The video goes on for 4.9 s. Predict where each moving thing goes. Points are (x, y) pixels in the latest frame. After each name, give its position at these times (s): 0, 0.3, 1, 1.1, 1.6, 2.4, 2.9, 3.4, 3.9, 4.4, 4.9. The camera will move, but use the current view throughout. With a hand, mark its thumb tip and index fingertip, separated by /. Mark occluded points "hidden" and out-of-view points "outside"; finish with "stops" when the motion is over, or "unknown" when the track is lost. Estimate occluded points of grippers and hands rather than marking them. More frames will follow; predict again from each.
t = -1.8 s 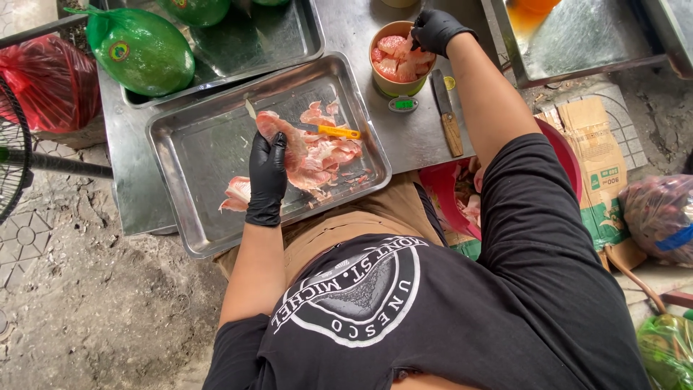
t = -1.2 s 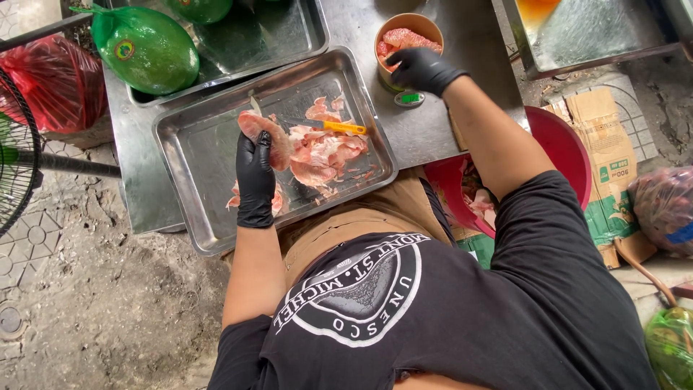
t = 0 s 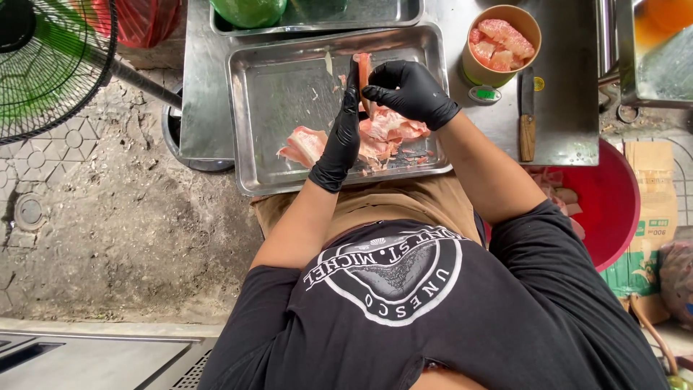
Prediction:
thin pink pomelo segment: (363, 78) (373, 78) (361, 79) (362, 81) (339, 90) (324, 93) (330, 88) (334, 89) (331, 84) (343, 89) (333, 90)
left hand: (350, 95)/(356, 67) (366, 97)/(365, 65) (363, 100)/(355, 69) (361, 101)/(355, 71) (342, 95)/(344, 81) (289, 80)/(303, 60) (321, 82)/(331, 65) (319, 72)/(330, 67) (327, 78)/(333, 74) (291, 78)/(319, 63) (305, 83)/(330, 56)
right hand: (367, 94)/(369, 84) (382, 88)/(379, 85) (364, 97)/(366, 91) (365, 96)/(364, 94) (348, 110)/(346, 104) (357, 109)/(373, 107) (343, 108)/(349, 105) (364, 98)/(362, 96) (369, 106)/(389, 101) (357, 100)/(350, 91) (343, 101)/(344, 92)

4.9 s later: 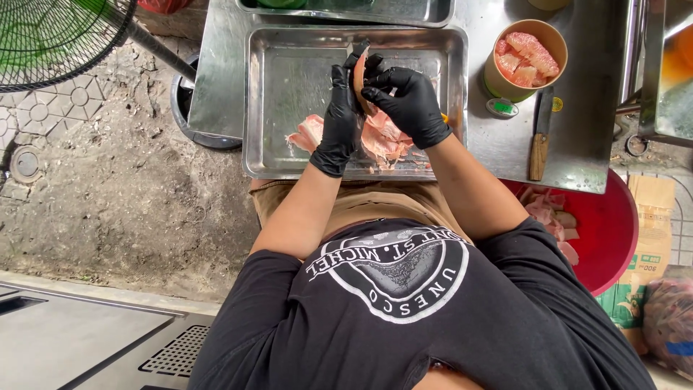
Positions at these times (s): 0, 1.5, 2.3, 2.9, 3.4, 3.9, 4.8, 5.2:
thin pink pomelo segment: (361, 80) (374, 85) (346, 79) (354, 71) (355, 74) (388, 55) (523, 68) (531, 61)
left hand: (334, 69)/(363, 46) (366, 80)/(367, 80) (327, 69)/(336, 60) (348, 67)/(356, 58) (346, 68)/(351, 56) (378, 69)/(381, 54) (390, 84)/(396, 61) (386, 86)/(391, 64)
right hand: (369, 94)/(371, 84) (365, 86)/(375, 87) (358, 101)/(366, 100) (362, 103)/(358, 99) (393, 120)/(408, 102) (388, 61)/(390, 54) (506, 54)/(514, 47) (524, 53)/(531, 47)

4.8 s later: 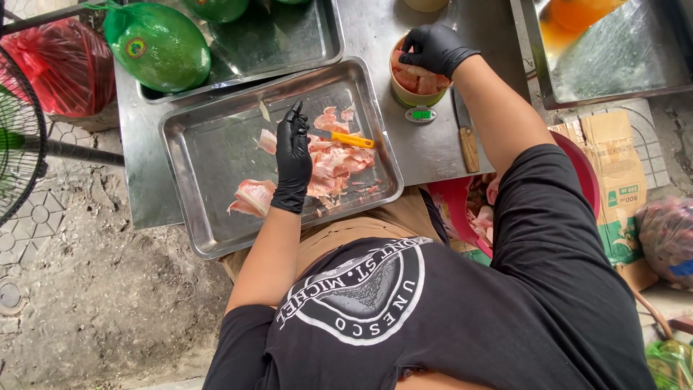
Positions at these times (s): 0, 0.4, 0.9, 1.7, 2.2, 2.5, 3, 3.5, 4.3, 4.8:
thick pink pomelo wedge: (253, 198) (253, 198) (253, 198) (275, 185) (276, 135) (295, 131) (349, 75) (286, 130) (259, 138) (267, 133)
yellow-handled knife: (334, 135) (334, 135) (334, 135) (328, 120) (289, 130) (305, 116) (388, 60) (287, 100) (251, 195) (245, 182)
left hand: (302, 126)/(300, 104) (300, 128)/(297, 107) (287, 132)/(287, 114) (288, 191)/(256, 172) (259, 136)/(260, 126) (282, 127)/(280, 116) (292, 137)/(291, 135) (274, 122)/(290, 102) (242, 131)/(263, 117) (252, 140)/(255, 121)
right hand: (402, 59)/(408, 50) (416, 54)/(421, 47) (441, 56)/(445, 48) (349, 123)/(342, 111) (299, 142)/(296, 119) (303, 144)/(300, 92) (373, 54)/(373, 50) (307, 89)/(292, 78) (302, 183)/(276, 154) (294, 178)/(267, 143)

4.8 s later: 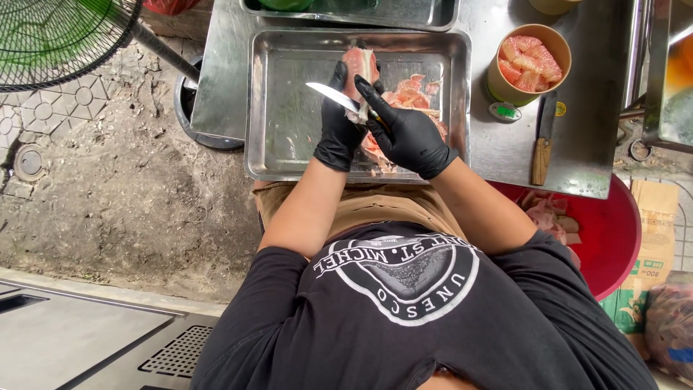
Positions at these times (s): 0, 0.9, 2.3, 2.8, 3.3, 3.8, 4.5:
thick pink pomelo wedge: (361, 76) (353, 89) (368, 89) (350, 74) (359, 78) (362, 79) (363, 84)
yellow-handled knife: (358, 107) (367, 91) (381, 65) (408, 101) (396, 83) (404, 81) (389, 77)
left hand: (339, 79)/(347, 62) (339, 76)/(354, 61) (369, 109)/(368, 78) (343, 85)/(342, 53) (362, 88)/(350, 62) (355, 88)/(355, 67) (345, 103)/(350, 101)
right hand: (373, 130)/(364, 84) (384, 115)/(371, 71) (403, 80)/(392, 66) (413, 90)/(406, 103) (381, 93)/(384, 84) (385, 91)/(383, 86) (374, 97)/(388, 86)

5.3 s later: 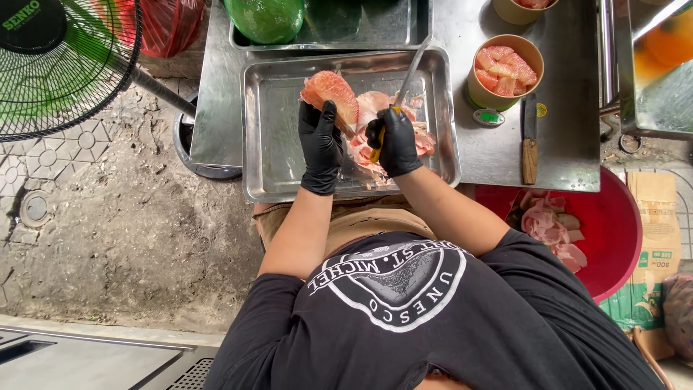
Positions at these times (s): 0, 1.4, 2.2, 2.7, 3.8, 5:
thick pink pomelo wedge: (331, 99) (329, 94) (325, 95) (349, 105) (364, 102) (361, 82)
yellow-handled knife: (397, 105) (360, 106) (394, 91) (412, 116) stops
left hand: (332, 108)/(319, 88) (339, 102)/(303, 79) (304, 96)/(316, 82) (334, 96)/(330, 80) (366, 109)/(352, 83) (359, 85)/(348, 64)
right hand: (383, 112)/(382, 116) (361, 118)/(373, 75) (392, 93)/(391, 68) (392, 107)/(394, 102) (367, 104)/(364, 73) (420, 55)/(407, 39)

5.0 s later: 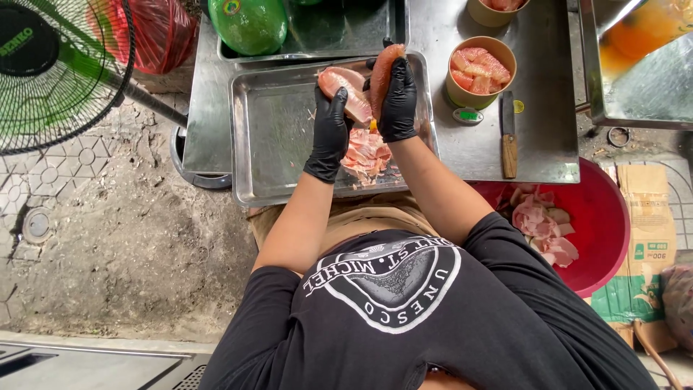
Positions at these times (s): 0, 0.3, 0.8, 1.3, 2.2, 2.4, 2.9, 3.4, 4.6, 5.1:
thick pink pomelo wedge: (345, 91) (345, 95) (340, 103) (331, 115) (341, 121) (342, 121) (343, 121) (345, 115) (361, 97) (351, 108)
peeled pink pomelo segment: (383, 76) (370, 75) (389, 79) (517, 34) (500, 52) (495, 51) stops
left hand: (343, 94)/(332, 74) (351, 98)/(330, 72) (334, 100)/(339, 89) (321, 105)/(331, 95) (336, 112)/(338, 95) (337, 111)/(340, 96) (338, 113)/(339, 96) (341, 105)/(346, 94) (326, 94)/(351, 72) (338, 108)/(339, 78)
right hand: (399, 62)/(387, 47) (370, 73)/(371, 57) (394, 63)/(382, 72) (505, 33)/(515, 27) (545, 16)/(541, 19) (510, 56)/(508, 46) (519, 51)/(516, 45) (542, 59)/(537, 57) (363, 108)/(374, 99) (363, 113)/(365, 110)

